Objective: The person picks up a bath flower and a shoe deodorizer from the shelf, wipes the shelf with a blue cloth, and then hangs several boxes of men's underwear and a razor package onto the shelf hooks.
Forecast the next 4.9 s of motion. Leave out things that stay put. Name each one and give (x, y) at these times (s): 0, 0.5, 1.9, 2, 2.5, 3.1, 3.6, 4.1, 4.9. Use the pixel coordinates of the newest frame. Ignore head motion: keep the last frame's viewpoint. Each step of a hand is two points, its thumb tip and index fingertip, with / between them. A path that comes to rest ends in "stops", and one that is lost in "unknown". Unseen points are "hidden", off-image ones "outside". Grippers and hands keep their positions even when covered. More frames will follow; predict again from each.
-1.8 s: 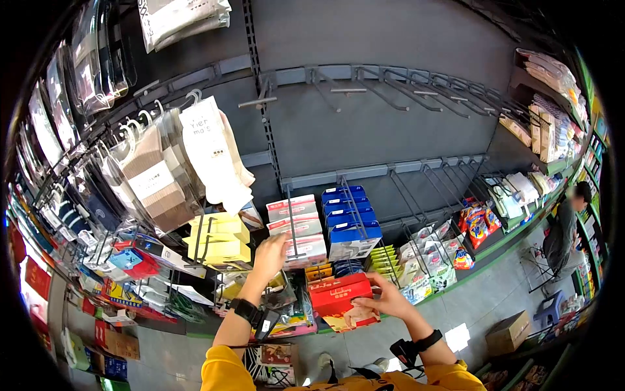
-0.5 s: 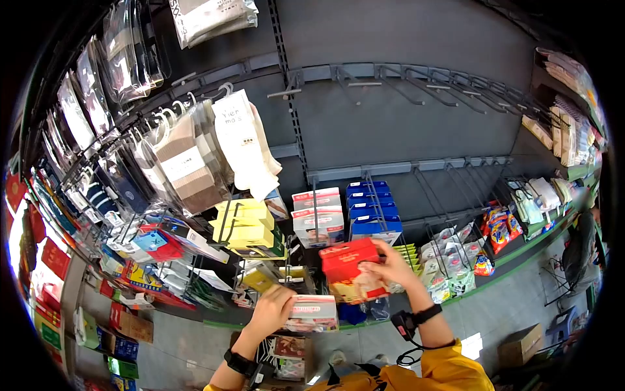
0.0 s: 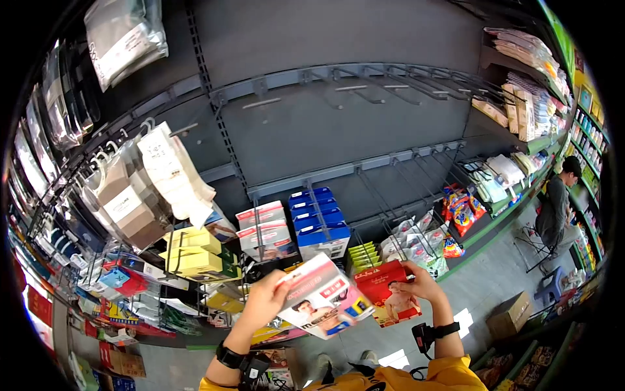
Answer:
red underwear box: (389, 293) (412, 290) (367, 316) (366, 320) (367, 320) (384, 313) (388, 314) (350, 316) (340, 324)
white men's underwear box: (324, 296) (355, 187) (340, 201) stops
white men's underwear box: (266, 240) (266, 240) (274, 252) (273, 264) (280, 286) (312, 244) (333, 181) stops
white men's underwear box: (261, 214) (261, 214) (261, 214) (261, 214) (261, 214) (261, 214) (261, 214) (263, 227) (268, 242)
left hand: (289, 281)/(286, 278) (306, 197)/(311, 199) (252, 242)/(253, 237) (253, 250)/(254, 246) (259, 274)/(258, 269) (252, 222)/(258, 222) (290, 194)/(291, 188) (239, 226)/(236, 219) (249, 230)/(249, 228)
right hand: (394, 284)/(399, 265) (419, 281)/(422, 262) (367, 310)/(364, 290) (367, 312)/(363, 292) (367, 313)/(362, 293) (383, 307)/(379, 290) (387, 308)/(382, 288) (350, 313)/(342, 291) (339, 317)/(336, 294)

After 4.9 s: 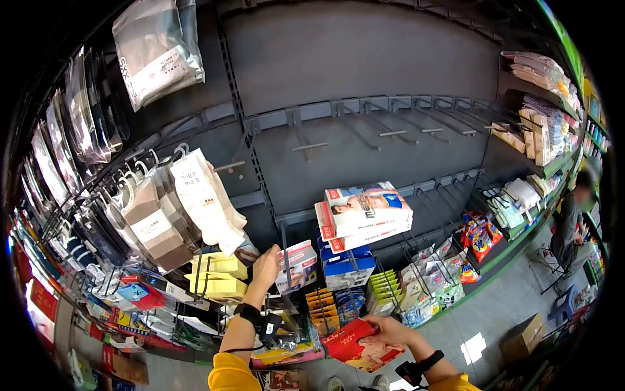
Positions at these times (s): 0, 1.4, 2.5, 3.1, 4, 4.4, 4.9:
red underwear box: (363, 345) (320, 317) (284, 279) (285, 251) (287, 239) stops
white men's underwear box: (295, 266) (262, 360) (266, 359) (272, 362) (299, 303) (299, 299) (293, 269)
left hand: (278, 253)/(278, 252) (240, 350)/(241, 347) (253, 353)/(253, 350) (257, 351)/(257, 348) (281, 285)/(276, 285) (280, 280)/(275, 281) (279, 257)/(272, 255)
right hand: (363, 339)/(360, 317) (326, 311)/(329, 287) (299, 277)/(309, 259) (298, 251)/(312, 235) (312, 281)/(314, 285) (310, 277)/(314, 283) (304, 261)/(317, 246)

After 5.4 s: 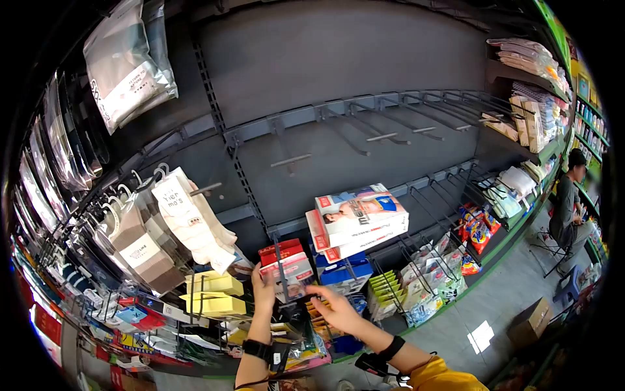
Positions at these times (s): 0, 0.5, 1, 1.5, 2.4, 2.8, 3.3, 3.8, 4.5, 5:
white men's underwear box: (361, 244) (361, 244) (361, 244) (361, 244) (361, 244) (361, 244) (361, 244) (361, 244) (358, 227) (369, 251)
white men's underwear box: (359, 216) (355, 211) (357, 222) (338, 349) (297, 322) (293, 310) (287, 287) stops
left hand: (266, 270)/(259, 263) (335, 244)/(303, 239) (338, 243)/(317, 243) (312, 356)/(298, 341) (274, 324)/(262, 311) (273, 314)/(262, 300) (270, 292)/(260, 280) (278, 299)/(256, 287) (352, 240)/(318, 240) (346, 275)/(304, 257)
right hand: (315, 296)/(311, 287) (394, 205)/(403, 193) (407, 243)/(420, 215) (361, 334)/(352, 309) (308, 313)/(308, 285) (305, 303)/(307, 276) (299, 282)/(307, 263) (310, 306)/(313, 286) (389, 218)/(396, 210) (422, 236)/(418, 218)

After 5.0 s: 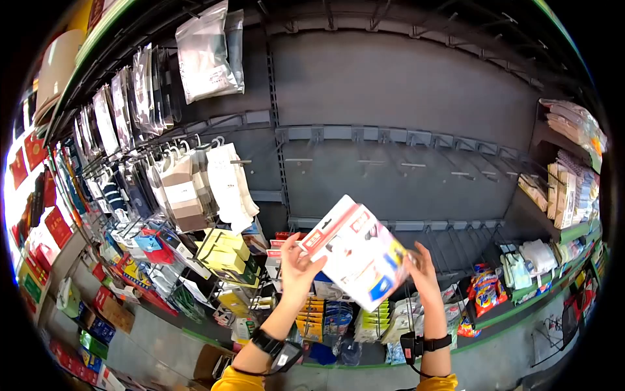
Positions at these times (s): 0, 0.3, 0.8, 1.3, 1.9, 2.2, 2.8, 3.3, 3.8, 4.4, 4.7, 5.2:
white men's underwear box: (355, 252) (303, 320) (284, 312) (283, 295) (286, 284) (287, 280) (300, 292) (300, 292) (300, 292) (300, 292) (300, 292) hidden
open cardboard box of packaged goods: (215, 343) (215, 343) (215, 343) (215, 343) (215, 343) (215, 343) (215, 343) (215, 343) (209, 366) (244, 379) (275, 388) outside
reddish-brown product box: (254, 372) (254, 372) (254, 372) (254, 372) (254, 372) (254, 372) (254, 372) (254, 372) (254, 372) (254, 372) (254, 372) (311, 385)
left hand: (325, 259)/(300, 233) (277, 308)/(262, 285) (259, 304)/(254, 289) (259, 283)/(256, 268) (264, 275)/(260, 260) (265, 276)/(261, 263) (291, 335)/(289, 326) outside outside/(264, 389) outside outside outside
right hand: (405, 257)/(411, 243) (335, 308)/(336, 281) (292, 307)/(297, 287) (292, 294)/(302, 274) (293, 282)/(304, 263) (293, 278)/(305, 263) (318, 335)/(322, 331) (310, 387)/(312, 384) (300, 383)/(302, 382) (323, 388)/(324, 387) (353, 390)/(352, 389) (361, 388)/(360, 387)

